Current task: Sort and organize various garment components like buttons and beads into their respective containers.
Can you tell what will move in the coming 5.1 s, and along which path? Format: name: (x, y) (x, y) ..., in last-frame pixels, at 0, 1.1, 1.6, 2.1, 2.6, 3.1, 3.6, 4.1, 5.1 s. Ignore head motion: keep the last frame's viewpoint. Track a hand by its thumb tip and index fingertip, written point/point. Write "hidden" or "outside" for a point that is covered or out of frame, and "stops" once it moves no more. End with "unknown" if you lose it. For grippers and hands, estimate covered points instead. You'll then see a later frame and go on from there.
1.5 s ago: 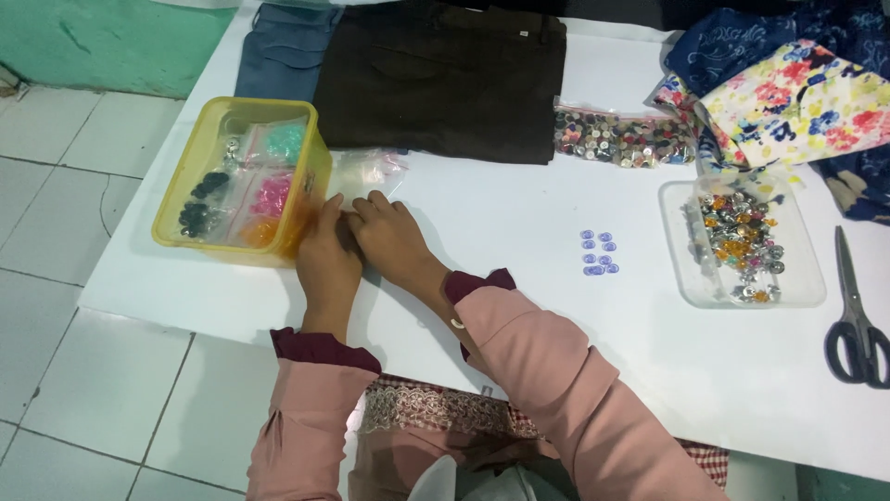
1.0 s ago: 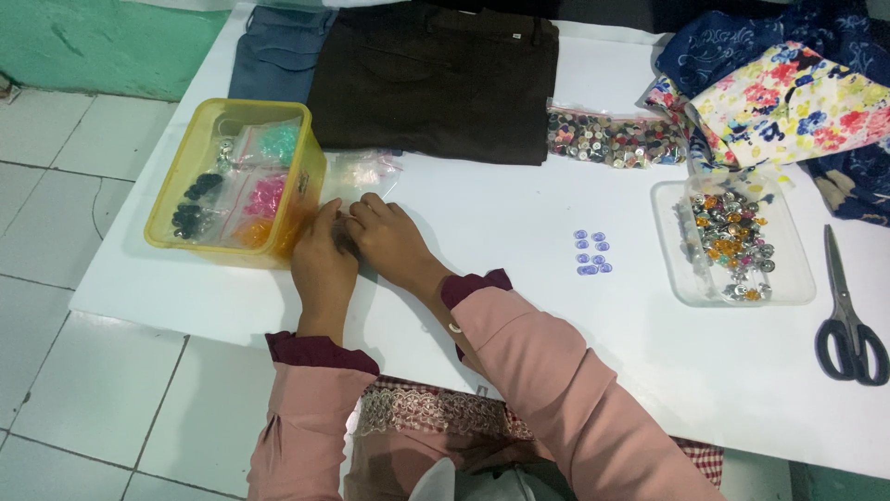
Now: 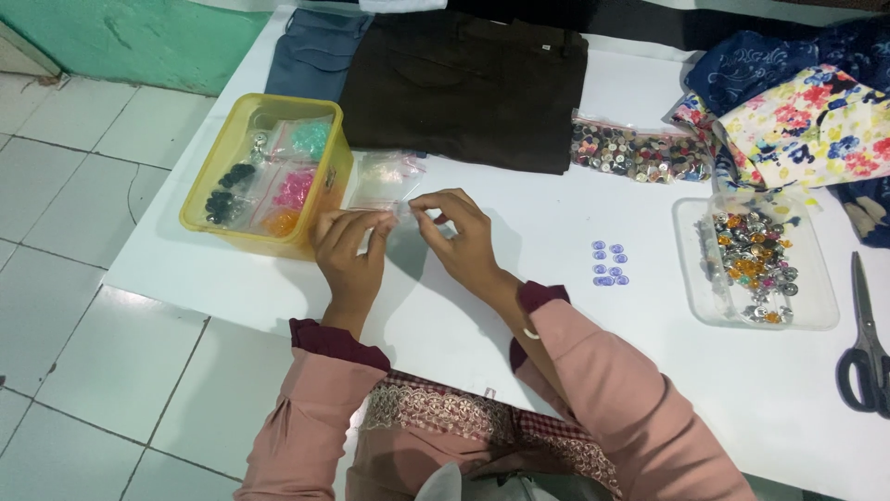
small clear zip bag: (398, 218) (585, 188) (591, 196) (580, 206) (568, 205) stops
left hand: (393, 215)/(389, 217) (584, 177)/(584, 182) (597, 208)/(604, 185) (592, 221)/(595, 182) (592, 222)/(586, 180) (595, 217)/(579, 180) (598, 219)/(581, 183) (606, 223)/(586, 184) (598, 220)/(582, 181)
right hand: (418, 213)/(411, 204) (585, 185)/(598, 186) (594, 197)/(590, 190) (602, 213)/(595, 197) (626, 203)/(617, 187) (613, 246)/(597, 228) (621, 217)/(608, 206) (607, 202)/(606, 180) (619, 252)/(600, 241)

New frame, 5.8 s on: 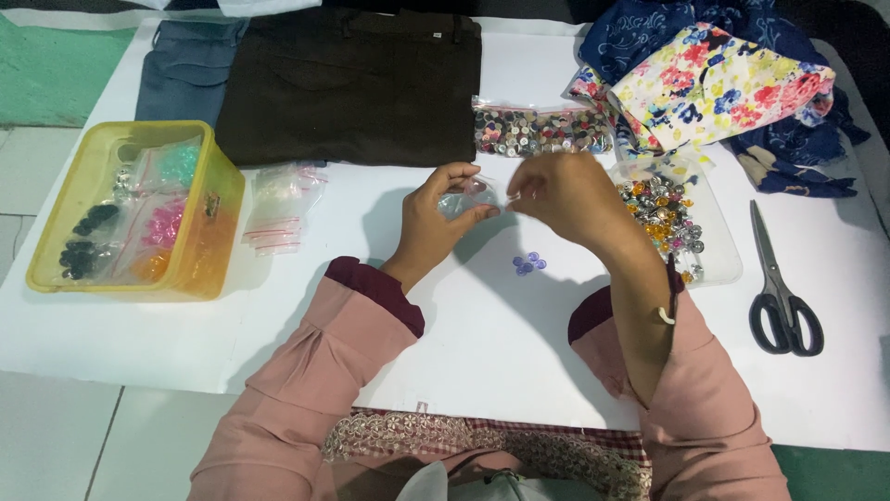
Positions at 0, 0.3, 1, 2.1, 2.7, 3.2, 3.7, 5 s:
left hand: (495, 210)/(474, 173) (496, 209)/(473, 174) (494, 212)/(473, 173) (509, 218)/(489, 179) (497, 203)/(472, 164) (501, 207)/(478, 165) (491, 196)/(467, 155) (463, 180)/(456, 137)
right hand: (516, 206)/(512, 192) (526, 271)/(511, 256) (523, 271)/(500, 260) (499, 202)/(482, 185) (539, 259)/(527, 249) (503, 162)/(507, 150) (518, 204)/(519, 200) (485, 181)/(481, 172)

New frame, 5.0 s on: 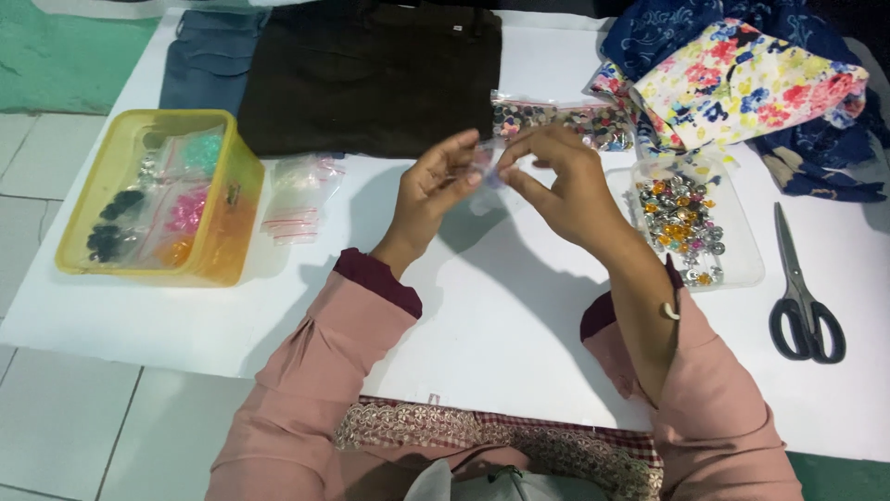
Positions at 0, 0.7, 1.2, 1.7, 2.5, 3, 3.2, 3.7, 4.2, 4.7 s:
small clear zip bag: (485, 178) (383, 264) (207, 283) (56, 251) (42, 193) (120, 151) (161, 167) (159, 168) hidden hidden
left hand: (481, 175)/(475, 131) (363, 257)/(361, 257) (174, 277)/(176, 282) (5, 269)/outside (24, 196)/outside (97, 145)/(85, 134) (133, 167)/(135, 178) (98, 179)/(127, 175) (180, 128)/(220, 97) (616, 215)/(637, 210)
right hand: (503, 176)/(499, 167) (374, 260)/(375, 253) (237, 291)/(236, 272) (98, 244)/(69, 208) (36, 174)/(22, 170) (138, 120)/(110, 128) (204, 139)/(167, 158) (203, 132)/(153, 132) (457, 168)/(413, 161) (728, 227)/(703, 204)

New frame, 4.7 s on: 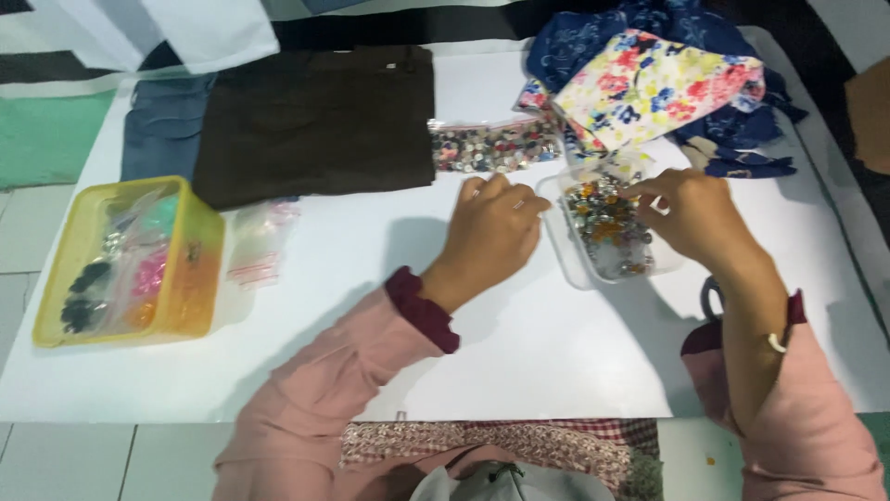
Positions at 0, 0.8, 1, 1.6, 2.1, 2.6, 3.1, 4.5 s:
orange button: hidden hidden hidden (475, 217) (460, 222) (463, 224) hidden (458, 227)
left hand: (531, 214)/(548, 208) (597, 219)/(600, 222) (600, 222)/(602, 224) (477, 218)/(477, 214) (457, 225)/(459, 221) (461, 229)/(463, 221) (541, 241)/(547, 232) (597, 227)/(598, 226)
right hand: (644, 211)/(620, 193) (622, 236)/(620, 222) (622, 234)/(621, 223) (537, 213)/(547, 212) (476, 223)/(482, 224) (478, 228)/(486, 228) (619, 214)/(611, 207) (625, 219)/(618, 218)

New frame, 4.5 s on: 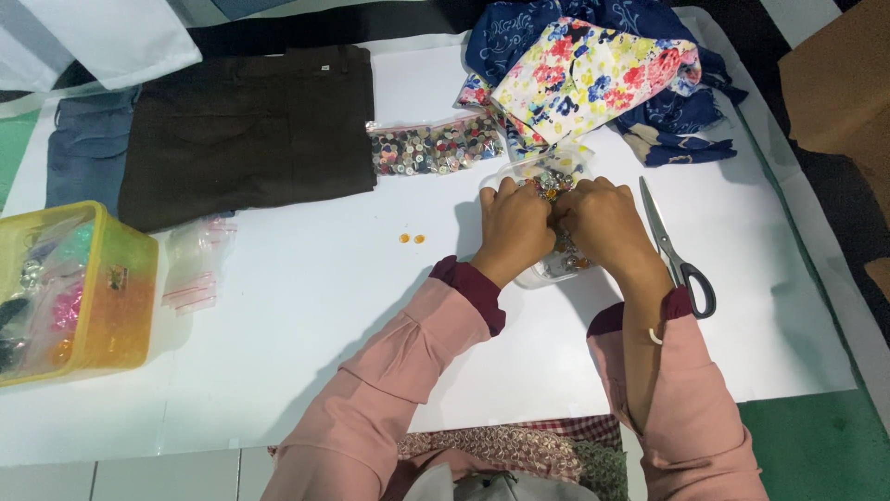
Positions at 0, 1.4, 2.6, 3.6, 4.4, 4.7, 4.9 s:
orange button: hidden hidden hidden (392, 234) (401, 251) stops
left hand: (539, 227)/(541, 226) (398, 251)/(395, 227) (537, 238)/(541, 237) (387, 238)/(391, 233) (398, 256)/(400, 251) (449, 240)/(451, 228) (505, 223)/(508, 214)
right hand: (567, 217)/(560, 217) (428, 244)/(420, 235) (567, 252)/(562, 240) (535, 208)/(544, 201) (428, 257)/(424, 254) (530, 180)/(525, 178) (583, 181)/(578, 173)

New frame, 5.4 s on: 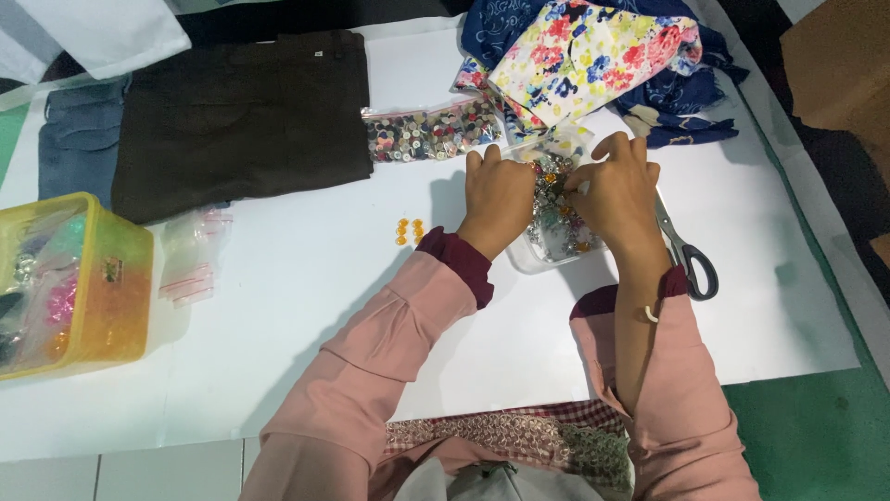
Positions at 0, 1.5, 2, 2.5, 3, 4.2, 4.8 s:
orange button: hidden (427, 249) (424, 250) (423, 251) (420, 249) (401, 253) (401, 253)
left hand: (518, 189)/(519, 202) (398, 257)/(399, 247) (398, 256)/(399, 246) (396, 256)/(397, 243) (369, 247)/(366, 230) (184, 316)/(164, 289) (174, 318)/(140, 286)
right hand: (575, 200)/(573, 192) (434, 253)/(433, 245) (430, 253)/(430, 245) (428, 252)/(429, 244) (420, 250)/(426, 242) (187, 289)/(192, 287) (192, 279)/(176, 273)

